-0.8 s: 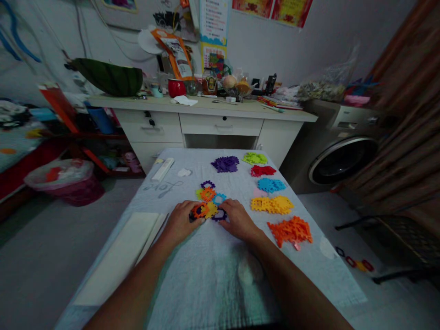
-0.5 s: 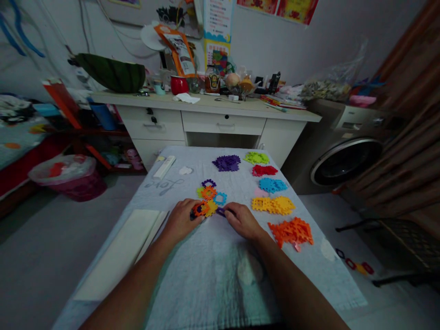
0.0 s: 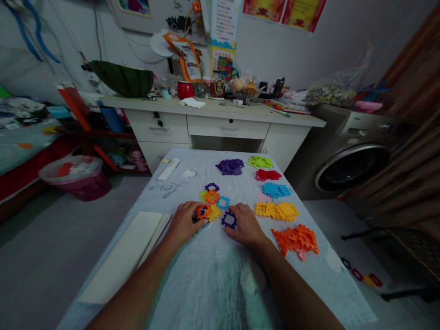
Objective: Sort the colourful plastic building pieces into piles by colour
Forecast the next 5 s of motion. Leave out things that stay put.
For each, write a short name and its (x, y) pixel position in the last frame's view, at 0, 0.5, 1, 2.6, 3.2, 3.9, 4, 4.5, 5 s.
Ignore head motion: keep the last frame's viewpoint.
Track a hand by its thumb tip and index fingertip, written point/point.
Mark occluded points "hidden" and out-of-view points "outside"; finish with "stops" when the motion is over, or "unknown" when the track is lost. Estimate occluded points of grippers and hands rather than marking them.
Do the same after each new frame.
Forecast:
purple square frame piece: (229, 220) (234, 190) (230, 165) hidden hidden hidden hidden hidden hidden
right hand: (226, 228)/(228, 210) (231, 196)/(233, 187) (229, 168)/(229, 165) (220, 191)/(214, 189) unknown

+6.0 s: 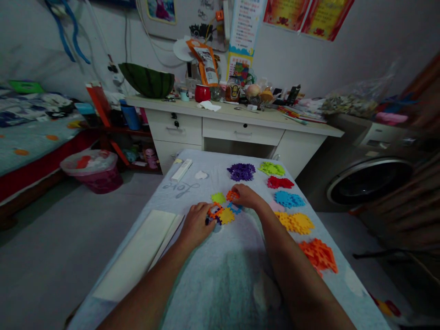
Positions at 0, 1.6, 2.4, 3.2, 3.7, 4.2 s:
orange square piece: (232, 195) (298, 251) hidden hidden hidden hidden
yellow square piece: (226, 216) (226, 216) (226, 219) (236, 222) (284, 215) hidden
left hand: (213, 220)/(217, 207) (216, 224)/(216, 208) (210, 225)/(215, 207) (209, 227)/(208, 208) (212, 222)/(213, 207) (213, 221)/(214, 206)
right hand: (234, 201)/(232, 194) (298, 257)/(286, 240) (231, 225)/(225, 216) (236, 231)/(237, 212) (289, 224)/(280, 208) (260, 222)/(255, 207)

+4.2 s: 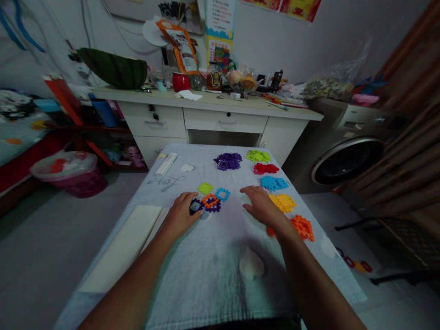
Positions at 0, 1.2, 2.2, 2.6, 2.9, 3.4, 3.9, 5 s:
orange square frame piece: (210, 201) (213, 205) (217, 207) (258, 211) (300, 224) (302, 226) hidden hidden
right hand: (245, 206)/(239, 193) (216, 211)/(216, 211) (218, 215)/(220, 199) (262, 219)/(255, 200) (306, 230)/(297, 215) (303, 228)/(295, 213) (222, 222)/(214, 210) (218, 217)/(221, 203)

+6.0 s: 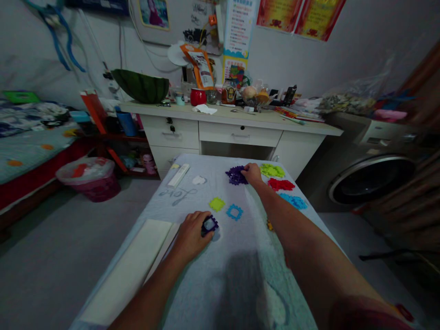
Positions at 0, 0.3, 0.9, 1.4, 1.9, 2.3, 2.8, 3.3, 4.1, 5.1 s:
purple square frame piece: (209, 225) (209, 225) (209, 223) (240, 194) (242, 181) (237, 167) hidden hidden hidden hidden
light blue square frame piece: (235, 212) (235, 212) (235, 212) (235, 212) (235, 212) (235, 212) (235, 212) (234, 209) (241, 211) (291, 198)
left hand: (210, 232)/(212, 217) (211, 233)/(212, 215) (198, 219)/(203, 207) (204, 222)/(206, 210) (206, 224)/(208, 212) stops
right hand: (245, 171)/(244, 170) (242, 175)/(239, 173) (215, 226)/(214, 225) (242, 193)/(243, 192) (239, 188)/(241, 181) (236, 173)/(236, 170) (235, 179)/(234, 179) (236, 217)/(234, 210) (244, 219)/(242, 206) (290, 194)/(286, 187)

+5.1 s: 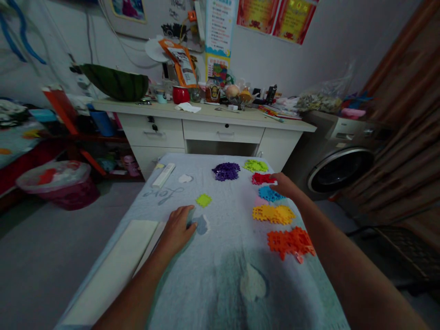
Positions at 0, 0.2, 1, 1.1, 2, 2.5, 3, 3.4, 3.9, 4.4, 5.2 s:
lime green square piece: (203, 200) (203, 200) (214, 200) (216, 201) (269, 185) (276, 188) (277, 191) (277, 191) (275, 188) (275, 190) (264, 170)
right hand: (271, 186)/(268, 180) (244, 190)/(240, 184) (216, 197)/(216, 193) (218, 199)/(220, 191) (267, 191)/(265, 182) (276, 193)/(274, 185) (248, 208)/(243, 196) (222, 233)/(214, 221) (271, 192)/(268, 181) (278, 197)/(275, 187) (264, 177)/(265, 171)

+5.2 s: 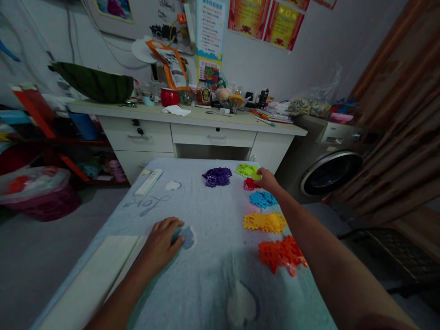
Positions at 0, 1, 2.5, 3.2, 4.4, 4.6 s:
pile of orange pieces: (283, 254) (283, 254) (283, 254) (278, 252) (204, 235) (206, 233)
pile of yellow pieces: (265, 222) (265, 222) (265, 222) (265, 222) (258, 220) (256, 220)
left hand: (182, 236)/(184, 226) (181, 236)/(183, 226) (182, 236)/(184, 227) (189, 241)/(190, 230) (206, 247)/(199, 219) (208, 258)/(205, 223)
right hand: (256, 182)/(257, 176) (243, 192)/(240, 185) (254, 233)/(252, 220) (274, 256)/(282, 238) (268, 217)/(275, 212) (256, 224)/(263, 213)

